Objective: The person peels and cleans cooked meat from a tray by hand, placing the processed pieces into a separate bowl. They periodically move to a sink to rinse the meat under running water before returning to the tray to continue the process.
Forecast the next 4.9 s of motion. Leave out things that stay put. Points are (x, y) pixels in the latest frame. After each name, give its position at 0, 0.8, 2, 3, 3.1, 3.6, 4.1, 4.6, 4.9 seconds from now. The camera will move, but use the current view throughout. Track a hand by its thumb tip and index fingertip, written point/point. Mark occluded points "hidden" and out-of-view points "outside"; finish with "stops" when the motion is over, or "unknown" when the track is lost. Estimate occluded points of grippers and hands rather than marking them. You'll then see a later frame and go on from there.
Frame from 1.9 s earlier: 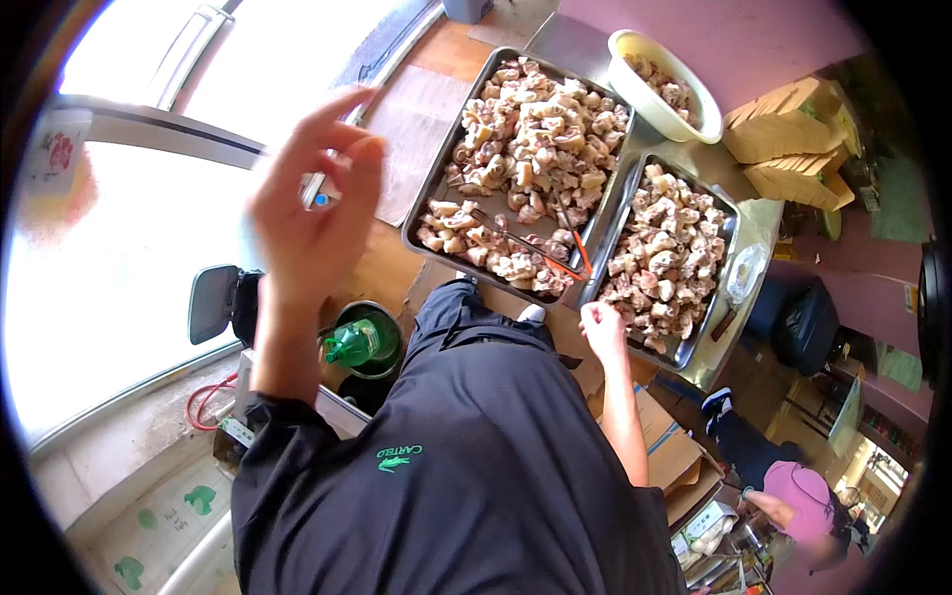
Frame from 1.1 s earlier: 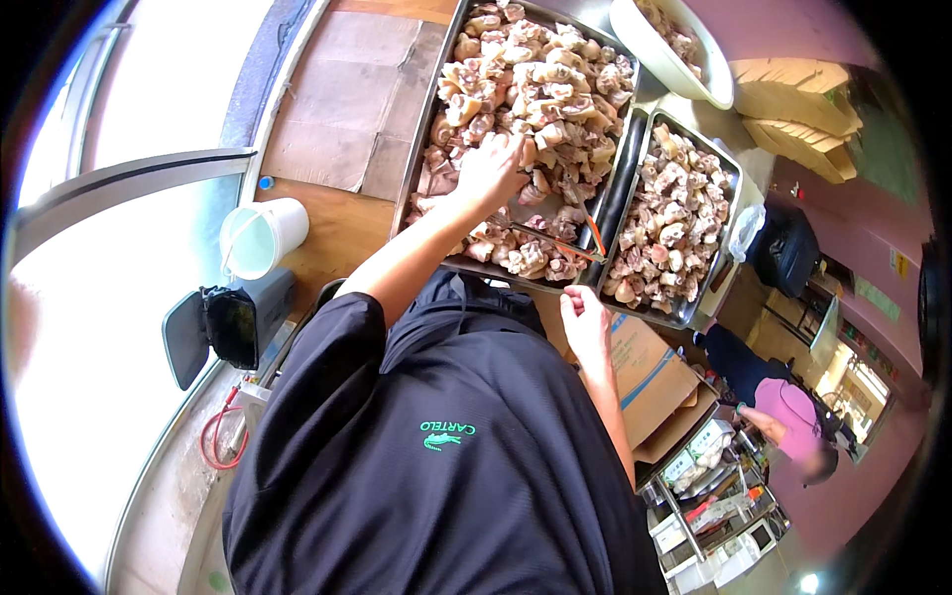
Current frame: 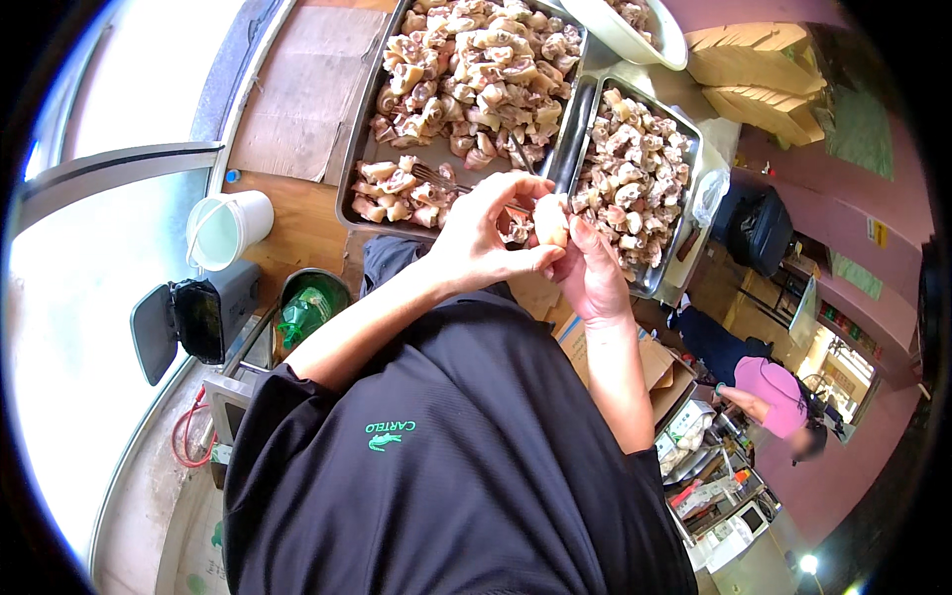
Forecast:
chunk of cooked meat: (550, 222) (592, 254) (621, 249) hidden hidden hidden hidden hidden hidden
chunk of cooked meat: hidden hidden hidden (412, 120) (411, 121) (411, 116) (482, 154) (536, 192) (535, 198)
left hand: (553, 255)/(549, 184) (582, 283)/(591, 225) (611, 252)/(603, 248) (414, 135)/(410, 109) (413, 134)/(409, 114) (413, 135)/(406, 115) (473, 162)/(478, 164) (516, 193)/(542, 193) (509, 190)/(543, 206)
right hand: (584, 218)/(548, 219) (617, 250)/(602, 269) (646, 231)/(633, 241) (593, 239)/(599, 235) (582, 244)/(586, 241) (560, 225)/(562, 219) (537, 206)/(540, 190) (560, 207)/(565, 184) (558, 214)/(569, 196)

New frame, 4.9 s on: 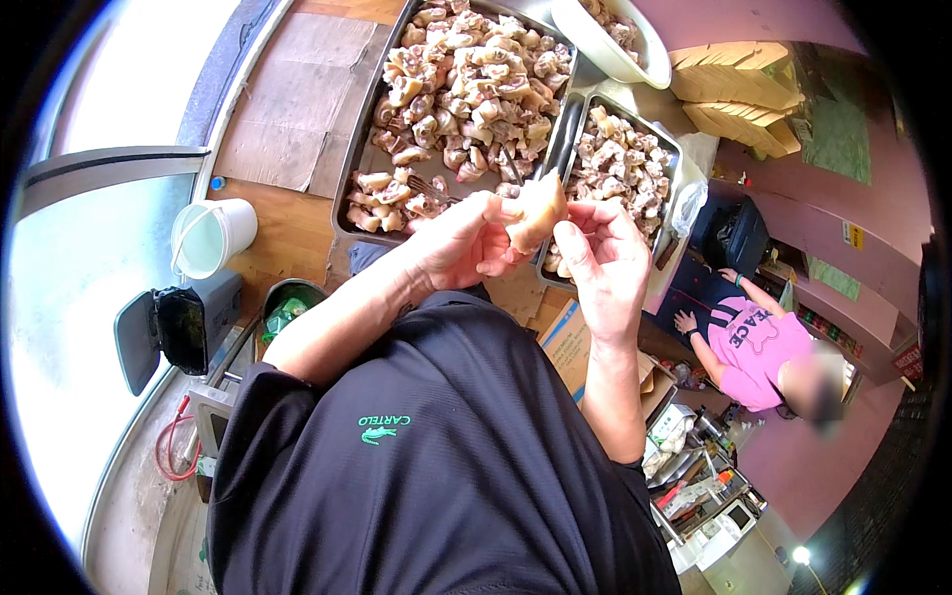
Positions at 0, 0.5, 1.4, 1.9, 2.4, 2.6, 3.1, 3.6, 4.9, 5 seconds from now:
chunk of cooked meat: (537, 210) (535, 211) (537, 198) (542, 205) (527, 152) (569, 87) hidden hidden hidden hidden
left hand: (513, 202)/(541, 218) (511, 202)/(543, 217) (528, 209)/(536, 193) (534, 215)/(540, 202) (520, 158)/(517, 174) (567, 94)/(556, 107) (571, 31)/(567, 34) (355, 122)/(356, 115) (442, 179)/(464, 165) (446, 187)/(476, 171)
right hand: (559, 225)/(568, 209) (554, 226)/(566, 212) (561, 223)/(566, 209) (562, 234)/(562, 220) (556, 235)/(564, 250) (558, 265)/(555, 284) (569, 286)/(564, 303) (557, 244)/(546, 254) (508, 218)/(523, 195) (507, 224)/(525, 202)

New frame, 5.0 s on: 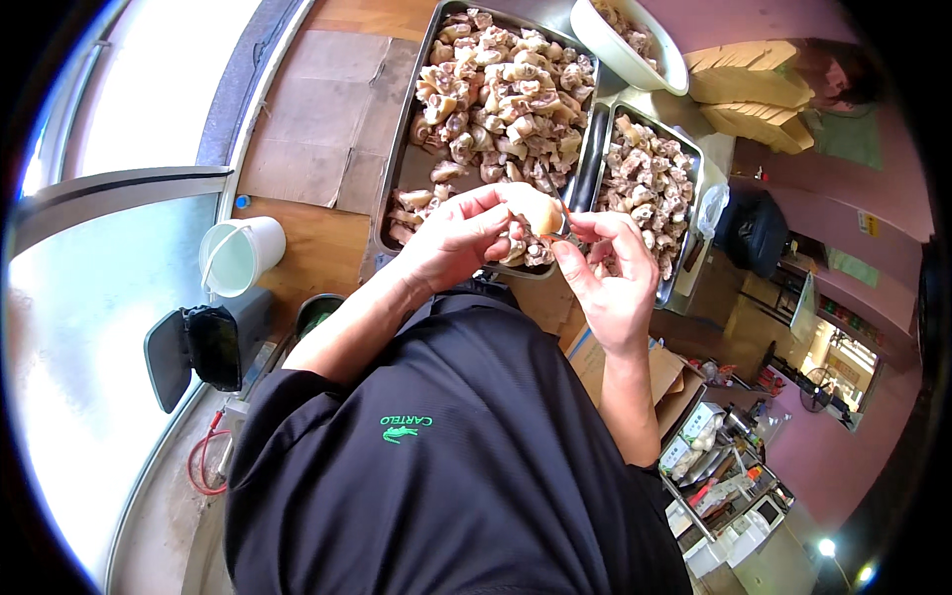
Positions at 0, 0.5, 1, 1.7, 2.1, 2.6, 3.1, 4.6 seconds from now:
chunk of cooked meat: (537, 213) (549, 229) (541, 215) (623, 260) (617, 246) hidden hidden hidden
chunk of cooked meat: hidden hidden hidden (446, 171) (446, 171) (446, 171) (450, 169) (562, 210)
left hand: (504, 210)/(527, 192) (520, 228)/(542, 208) (526, 218)/(529, 198) (626, 270)/(613, 259) (618, 271)/(610, 249) (433, 183)/(425, 172) (451, 179)/(436, 170) (543, 230)/(543, 176)
right hand: (563, 244)/(579, 223) (560, 250)/(580, 239) (576, 248)/(589, 233) (623, 317)/(625, 311) (633, 303)/(634, 298) (601, 277)/(603, 270) (571, 262)/(576, 253) (569, 224)/(568, 187)

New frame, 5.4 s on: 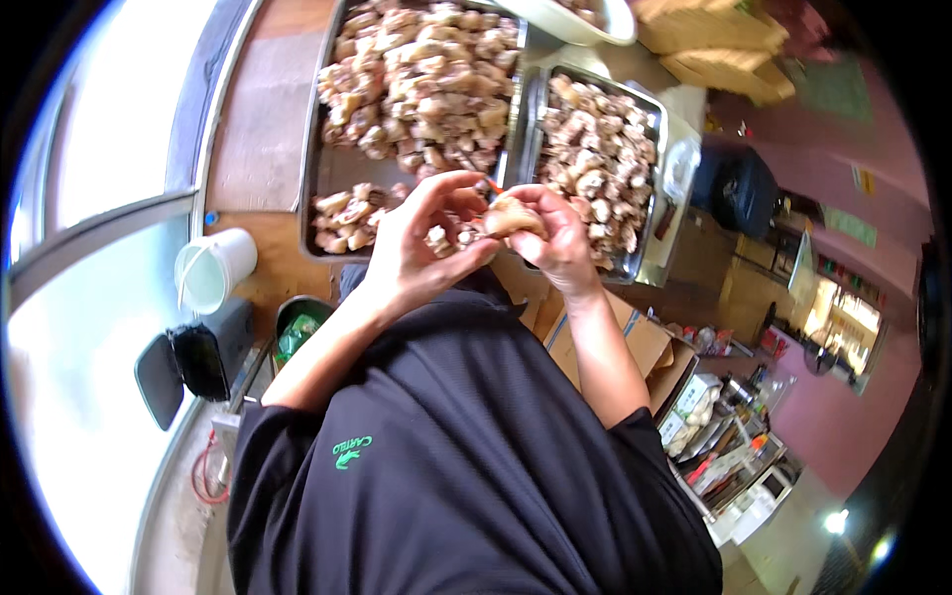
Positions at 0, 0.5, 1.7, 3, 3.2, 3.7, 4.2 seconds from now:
metal tongs with orange handles: (491, 186) (491, 186) (466, 212) (697, 216) (699, 219) (703, 150) (678, 134)
chunk of cooked meat: (513, 220) (612, 250) hidden hidden hidden hidden hidden
left hand: (493, 245)/(480, 179) (483, 242)/(466, 204) (381, 227)/(376, 216) (597, 250)/(598, 257) (593, 255)/(595, 262) (573, 237)/(567, 241) (428, 280)/(430, 282)
right hand: (512, 234)/(507, 195) (613, 245)/(609, 237) (489, 216)/(502, 171) (643, 201)/(619, 214) (646, 207)/(624, 220) (695, 171)/(682, 167) (675, 155)/(676, 155)

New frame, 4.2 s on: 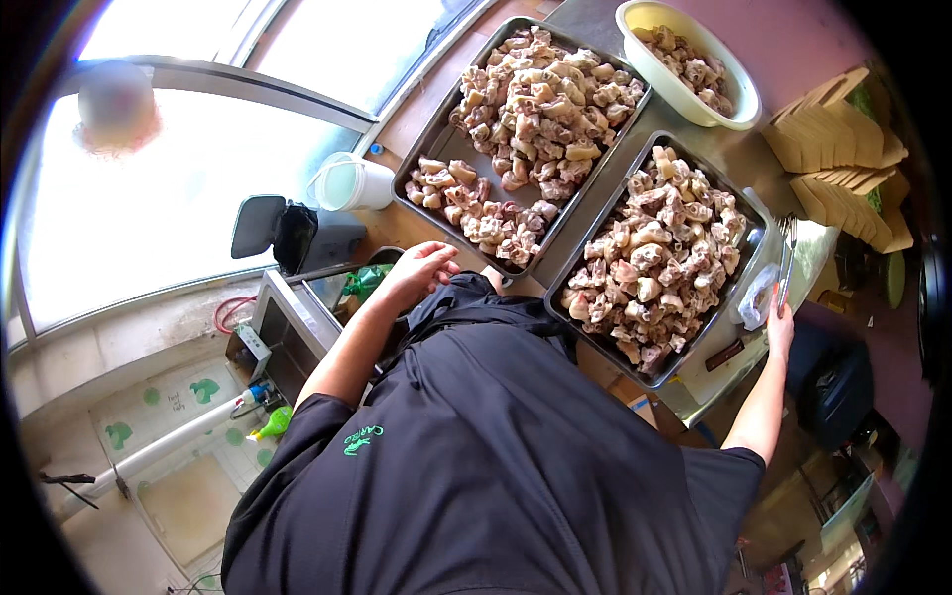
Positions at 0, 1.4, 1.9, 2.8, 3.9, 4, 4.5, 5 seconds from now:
metal tongs with orange handles: (785, 272) (787, 243) stops
chunk of cooked meat: hidden (481, 92) (477, 97) (442, 148) (448, 168) (452, 173) (489, 206) (506, 231)
left hand: (452, 248)/(457, 254) (478, 108)/(483, 96) (478, 114)/(481, 101) (417, 156)/(454, 138) (441, 145)/(464, 155) (443, 151)/(467, 158) (464, 186)/(490, 194) (493, 201)/(500, 216)
right hand: (774, 295)/(779, 300) (574, 301)/(584, 297) (515, 202)/(524, 194) (432, 163)/(460, 141) (440, 182)/(456, 155) (444, 187)/(462, 161) (478, 224)/(504, 195) (499, 247)/(525, 220)

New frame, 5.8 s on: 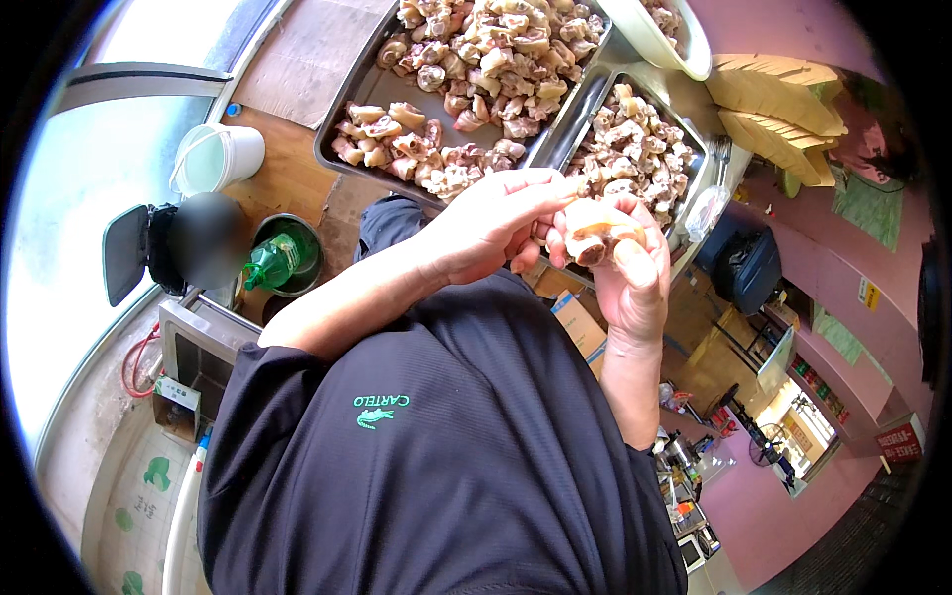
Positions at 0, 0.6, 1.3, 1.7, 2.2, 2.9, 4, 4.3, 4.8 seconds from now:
chunk of cooked meat: (598, 232) (572, 182) hidden hidden hidden hidden hidden hidden hidden
chunk of cooked meat: (393, 52) (393, 52) (393, 52) (393, 52) (402, 59) (540, 1) hidden hidden hidden
chunk of cooked meat: hidden hidden hidden hidden hidden hidden (485, 62) (491, 71) (553, 142)
left hand: (565, 185)/(572, 207) (522, 153)/(540, 181) (416, 138)/(419, 138) (387, 68)/(382, 66) (407, 74)/(394, 62) (553, 9)/(535, 10) (489, 72)/(484, 54) (490, 87)/(481, 68) (553, 165)/(538, 140)
right hand: (623, 245)/(604, 205) (605, 175)/(571, 167) (657, 42)/(649, 45) (556, 172)/(562, 177) (529, 201)/(528, 203) (547, 223)/(543, 227) (566, 235)/(563, 236) (550, 217)/(547, 217) (578, 161)/(562, 136)

